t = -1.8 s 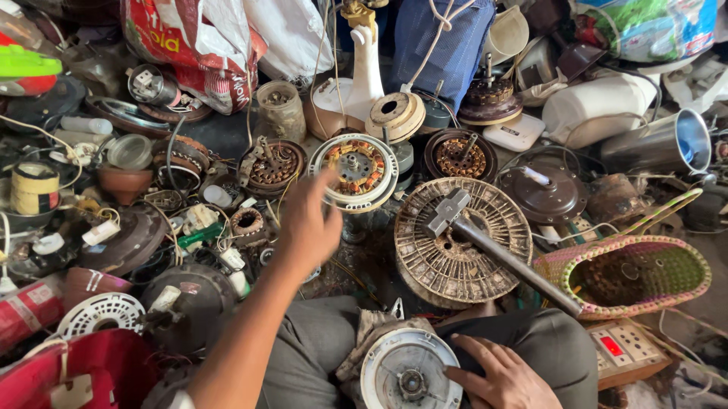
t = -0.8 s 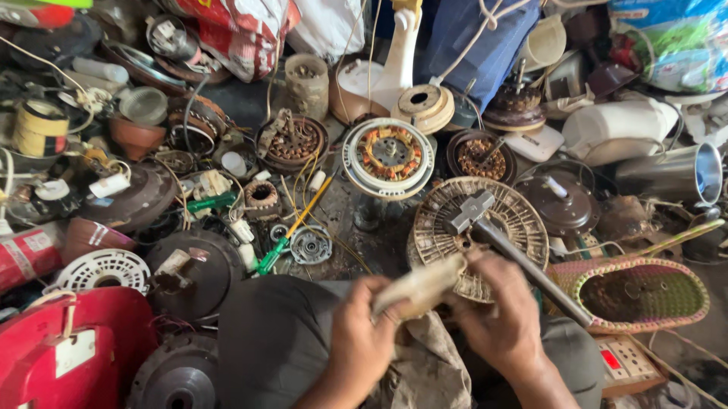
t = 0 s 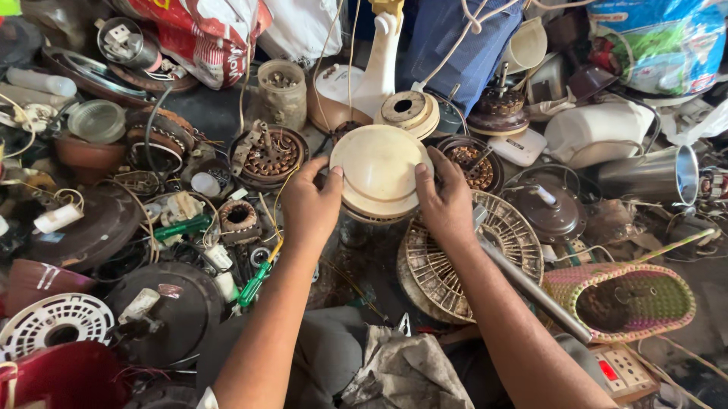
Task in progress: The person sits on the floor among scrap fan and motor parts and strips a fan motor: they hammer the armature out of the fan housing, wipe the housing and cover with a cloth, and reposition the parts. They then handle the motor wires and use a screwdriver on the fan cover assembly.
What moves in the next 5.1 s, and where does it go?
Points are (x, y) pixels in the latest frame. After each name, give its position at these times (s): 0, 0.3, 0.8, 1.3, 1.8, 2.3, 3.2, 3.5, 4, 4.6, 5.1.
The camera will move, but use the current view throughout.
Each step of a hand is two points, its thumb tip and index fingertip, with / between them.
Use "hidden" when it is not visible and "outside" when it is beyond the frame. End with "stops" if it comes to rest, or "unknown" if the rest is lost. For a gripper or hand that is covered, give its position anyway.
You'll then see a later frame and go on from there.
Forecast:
cream round fan cover: (380, 168) (382, 170) (381, 171) (382, 169) (380, 172) (382, 171) (372, 185) stops
fan motor housing with copper coil, shaft and wires: (375, 216) (375, 216) (375, 216) (355, 206) hidden hidden hidden hidden hidden hidden hidden
dirty grey-brown cloth: (406, 373) (406, 373) (406, 373) (406, 373) (406, 373) (473, 303) (378, 170) stops
steel hammer: (518, 276) (518, 276) (518, 276) (518, 276) (518, 276) (518, 276) (514, 265) (527, 226) (427, 141) (434, 133) (422, 146)
left hand: (339, 170)/(331, 161) (342, 171)/(330, 160) (341, 176)/(331, 161) (380, 211)/(337, 146) (389, 229)/(340, 150) (388, 227)/(341, 146) stops
right hand: (421, 167)/(433, 148) (425, 170)/(436, 152) (423, 170)/(436, 153) (420, 170)/(432, 154) (432, 215)/(443, 213) (563, 248)/(532, 243) (487, 263)/(500, 243) (514, 242)/(516, 236) (423, 149)/(426, 133) (429, 150)/(435, 132) (421, 154)/(424, 138)

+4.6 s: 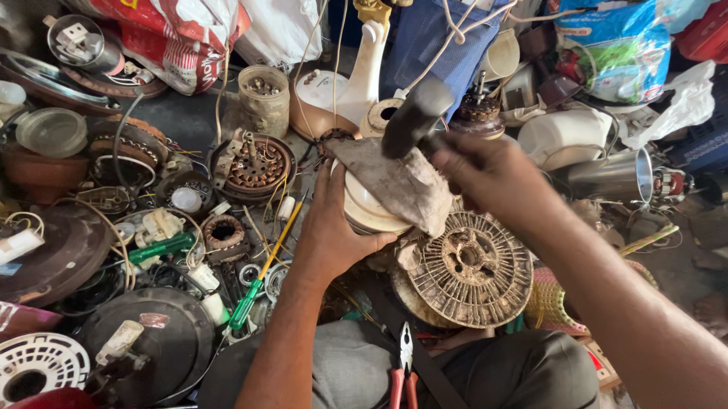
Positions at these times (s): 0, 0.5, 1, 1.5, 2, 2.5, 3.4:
steel hammer: (432, 142) (420, 155) (438, 143) (436, 134) (423, 161) (430, 147) (438, 130)

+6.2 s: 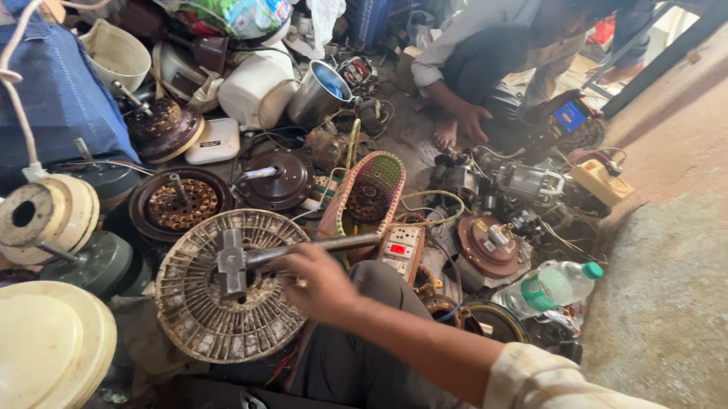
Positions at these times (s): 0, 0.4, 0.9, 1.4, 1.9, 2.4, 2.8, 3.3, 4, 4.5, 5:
cream round fan cover: hidden hidden (79, 317) (33, 340) (289, 385) hidden hidden hidden hidden hidden hidden
fan motor housing with copper coil, shaft and wires: hidden hidden hidden hidden (237, 352) outside outside outside outside outside outside
steel hammer: (284, 252) (291, 266) stops
right hand: (280, 283)/(273, 267) (63, 289)/(73, 262) (50, 293)/(62, 273) (87, 271)/(80, 281) (279, 255)/(239, 287) (330, 350)/(275, 331) (314, 382)/(250, 367) (299, 372)/(252, 376) (261, 408)/outside outside outside

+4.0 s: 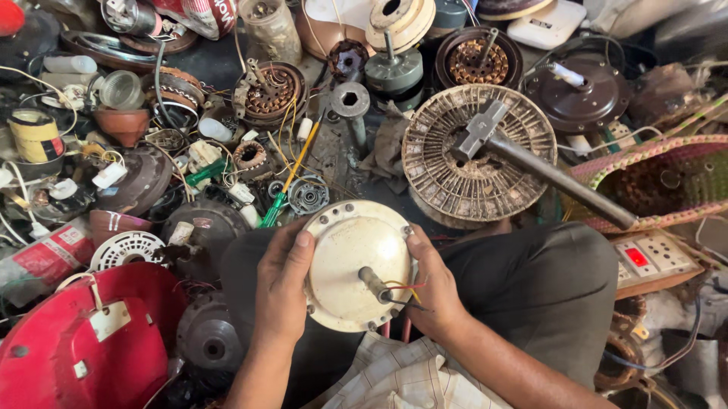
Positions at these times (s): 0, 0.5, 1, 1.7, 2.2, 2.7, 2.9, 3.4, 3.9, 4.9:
cream round fan cover: hidden hidden hidden (280, 296) (349, 267) hidden hidden hidden hidden hidden
fan motor housing with copper coil, shaft and wires: (357, 266) (259, 294) (263, 303) (232, 304) (294, 268) (455, 187) (461, 190) (464, 194) (463, 194) (475, 179)
steel hammer: (532, 165) (532, 165) (532, 165) (523, 157) (556, 147) (556, 129) stops
left hand: (302, 236)/(316, 221) (187, 281)/(198, 258) (202, 290)/(215, 271) (191, 277)/(217, 261) (245, 234)/(258, 218) (420, 145)/(429, 140) (427, 147)/(436, 141) (432, 147)/(441, 140) (432, 147)/(441, 141) (349, 178)/(348, 178)
right hand: (414, 238)/(389, 224) (308, 256)/(312, 243) (301, 270)/(296, 262) (525, 171)/(546, 154) (548, 155)/(574, 155) (509, 171)/(501, 171) (517, 178)/(506, 179) (520, 187)/(514, 191) (520, 187)/(525, 186) (526, 159)/(513, 167)

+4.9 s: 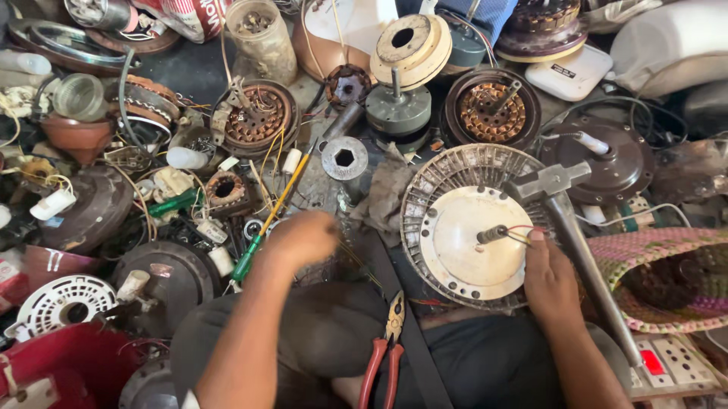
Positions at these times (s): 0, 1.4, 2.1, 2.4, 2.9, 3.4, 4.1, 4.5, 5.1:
left hand: (338, 230)/(338, 228) (458, 341)/(456, 315) (453, 308)/(416, 215) (456, 307)/(410, 222) (417, 279)/(407, 216) (438, 311)/(405, 215) (449, 304)/(408, 218) (452, 306)/(414, 220) (449, 303)/(406, 223)
right hand: (537, 234)/(520, 235) (481, 337)/(487, 321) (526, 270)/(531, 259) (526, 255)/(527, 243) (514, 288)/(516, 277) (531, 253)/(529, 239) (529, 256)/(531, 240) (531, 253)/(532, 239) (531, 249)/(532, 236)

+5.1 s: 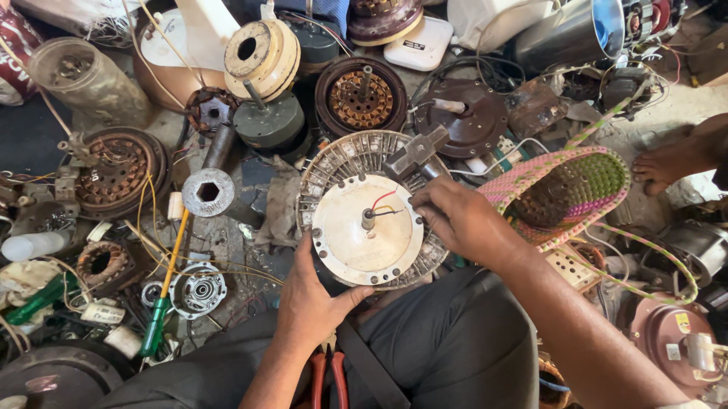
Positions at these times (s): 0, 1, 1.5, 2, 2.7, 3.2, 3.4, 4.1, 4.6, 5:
fan motor housing with copper coil, shaft and wires: (367, 228) (368, 229) (368, 228) (369, 227) (368, 226) (369, 226) (375, 221) (385, 210) (386, 210) (395, 218)
left hand: (371, 289)/(307, 228) (375, 289)/(308, 225) (377, 290)/(317, 224) (376, 287)/(315, 233) (375, 288)/(309, 227) (370, 289)/(304, 226) (351, 297)/(296, 237) (64, 289)/(54, 286) (130, 245)/(125, 241) (151, 227)/(143, 228)
right hand: (422, 214)/(419, 202) (421, 220)/(418, 205) (418, 212)/(426, 205) (422, 208)/(424, 196) (418, 206)/(423, 199) (421, 204)/(427, 196) (423, 200)/(429, 191) (430, 186)/(438, 187) (432, 188)/(440, 184) (440, 196)/(446, 190)

